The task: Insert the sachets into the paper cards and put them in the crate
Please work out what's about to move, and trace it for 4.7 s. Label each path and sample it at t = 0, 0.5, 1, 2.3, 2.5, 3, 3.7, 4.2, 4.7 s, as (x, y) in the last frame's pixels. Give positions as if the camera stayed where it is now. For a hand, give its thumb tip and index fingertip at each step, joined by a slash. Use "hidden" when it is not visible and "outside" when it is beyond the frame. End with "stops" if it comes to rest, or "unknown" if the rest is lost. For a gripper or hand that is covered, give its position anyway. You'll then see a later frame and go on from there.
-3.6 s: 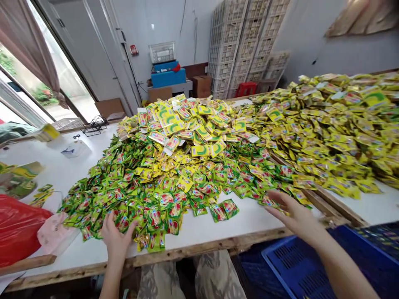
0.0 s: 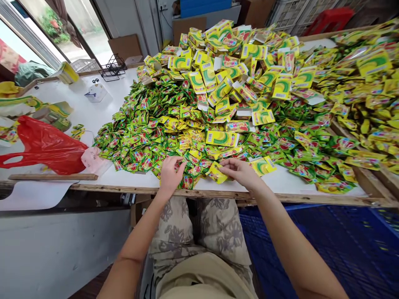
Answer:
yellow paper card sleeve: (229, 153) (229, 153) (229, 153) (229, 153) (229, 153) (229, 153) (219, 153) (208, 178) (207, 183)
bunch of yellow and green sachets: (216, 173) (203, 173) (185, 170) (199, 171) (200, 173) (203, 180) (258, 171) (232, 163) (216, 173)
left hand: (185, 162)/(184, 159) (204, 174)/(199, 173) (187, 170)/(184, 166) (187, 171)/(190, 166) (193, 176)/(194, 168) (206, 187)/(203, 175) (218, 164)/(215, 154) (199, 176)/(198, 174) (194, 175)/(195, 175)
right hand: (219, 168)/(221, 167) (210, 171)/(211, 170) (209, 147)/(207, 147) (211, 172)/(211, 172) (205, 175)/(208, 175) (209, 183)/(203, 178) (265, 167)/(261, 166) (231, 165)/(234, 157) (218, 171)/(219, 173)

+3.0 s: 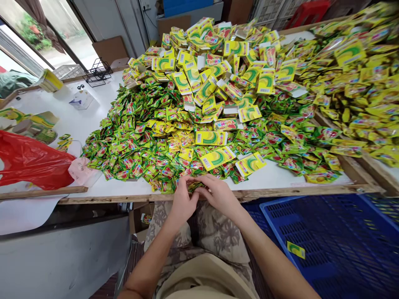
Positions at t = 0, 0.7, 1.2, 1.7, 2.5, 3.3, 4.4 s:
yellow paper card sleeve: (218, 158) (204, 157) (195, 183) (194, 188) (190, 183) (189, 184) (193, 186)
bunch of yellow and green sachets: (194, 184) (246, 170) (220, 164) (205, 175) (205, 173) (204, 175) (202, 177)
left hand: (198, 191)/(193, 178) (207, 166)/(204, 156) (188, 181)/(188, 178) (184, 180)/(186, 179) (180, 176)/(181, 179) (178, 177)/(179, 179) (181, 181)/(183, 181)
right hand: (200, 187)/(193, 181) (253, 166)/(250, 165) (219, 167)/(222, 158) (207, 174)/(209, 175) (214, 176)/(211, 166) (208, 183)/(208, 174) (205, 180)/(210, 185)

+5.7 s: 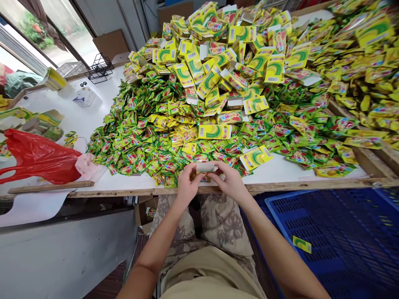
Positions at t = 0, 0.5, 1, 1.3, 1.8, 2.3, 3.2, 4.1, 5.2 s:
yellow paper card sleeve: (205, 172) (204, 172) (200, 174) (201, 175) (202, 174) (202, 175) (202, 175) (291, 221) (291, 221)
bunch of yellow and green sachets: hidden hidden hidden hidden hidden hidden hidden (186, 148) (194, 157)
left hand: (202, 174)/(199, 165) (201, 173)/(201, 167) (199, 167)/(198, 161) (199, 168)/(201, 165) (200, 164)/(200, 165) (197, 168)/(201, 165) (198, 172)/(200, 167) (190, 148)/(183, 142) (193, 156)/(185, 147)
right hand: (209, 172)/(207, 165) (207, 169)/(208, 167) (207, 169)/(203, 166) (205, 168)/(203, 166) (204, 164)/(205, 165) (207, 171)/(202, 165) (208, 169)/(202, 166) (264, 173)/(260, 170) (204, 159)/(207, 156)

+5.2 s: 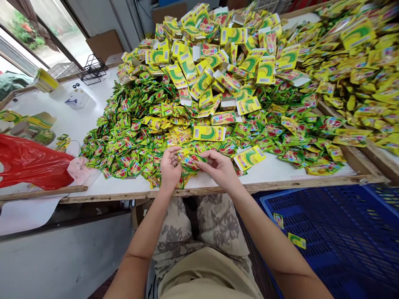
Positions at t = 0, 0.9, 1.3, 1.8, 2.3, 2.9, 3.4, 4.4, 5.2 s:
yellow paper card sleeve: (209, 134) (209, 134) (209, 134) (209, 134) (209, 145) (204, 170) (203, 174) (203, 174) (202, 177)
bunch of yellow and green sachets: (189, 159) (195, 170) (197, 169) (217, 164) (247, 152) (214, 157) (208, 160) (204, 160) (200, 163)
left hand: (188, 159)/(180, 150) (189, 176)/(194, 158) (193, 176)/(198, 160) (212, 155)/(214, 139) (211, 153)/(212, 141) (206, 175)/(207, 170) (205, 173)/(206, 171) (205, 174)/(206, 170) (207, 176)/(205, 174)
right hand: (198, 162)/(201, 158) (201, 167)/(202, 169) (200, 171)/(200, 166) (221, 163)/(221, 159) (253, 150)/(254, 150) (214, 158)/(215, 151) (211, 159)/(209, 159) (208, 157)/(203, 157) (207, 163)/(194, 158)

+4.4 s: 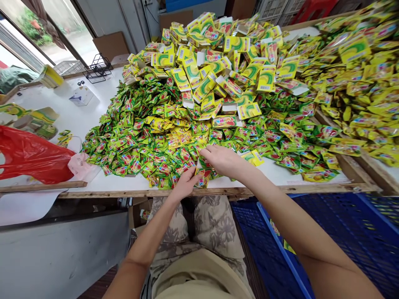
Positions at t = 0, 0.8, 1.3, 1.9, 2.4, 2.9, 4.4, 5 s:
left hand: (204, 174)/(205, 172) (205, 177)/(203, 175) (204, 172)/(200, 163) (204, 167)/(198, 166) (205, 170)/(198, 170) (206, 174)/(200, 163) (213, 182)/(212, 173) (202, 168)/(210, 169)
right hand: (208, 158)/(202, 158) (207, 164)/(194, 159) (205, 167)/(205, 161) (203, 169)/(217, 167) (207, 166)/(207, 163) (202, 167)/(203, 167) (204, 174)/(209, 182) (216, 168)/(212, 170)

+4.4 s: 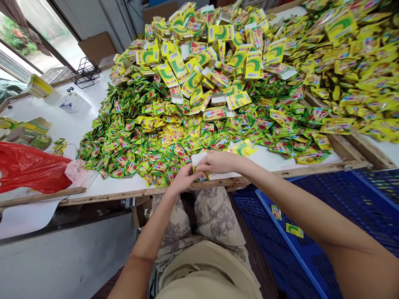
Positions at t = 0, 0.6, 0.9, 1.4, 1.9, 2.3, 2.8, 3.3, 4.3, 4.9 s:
left hand: (206, 175)/(206, 166) (194, 163)/(204, 163) (197, 160)/(203, 160) (196, 159)/(196, 159) (196, 163)/(197, 162) (197, 159)/(197, 159) (196, 158)/(196, 159) (197, 166)/(196, 161) stops
right hand: (198, 168)/(204, 176) (208, 161)/(206, 164) (201, 162)/(204, 161) (197, 158)/(204, 157) (203, 163)/(203, 163) (200, 159)/(203, 158) (199, 157)/(203, 159) (204, 165)/(203, 158) (203, 160)/(206, 160) (205, 160)/(206, 162)

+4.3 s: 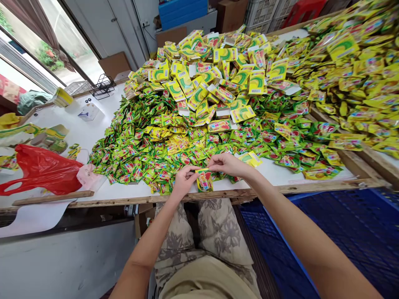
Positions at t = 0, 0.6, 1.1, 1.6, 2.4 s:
yellow paper card sleeve: (204, 180) (205, 180) (205, 180) (205, 181) (338, 246)
left hand: (201, 174)/(200, 170) (201, 174)/(200, 170) (201, 174)/(201, 170) (201, 175)/(200, 169) (175, 151)/(169, 143)
right hand: (207, 170)/(210, 170) (210, 170)/(210, 172) (214, 167)/(213, 172) (207, 171)/(209, 172) (216, 165)/(215, 167)

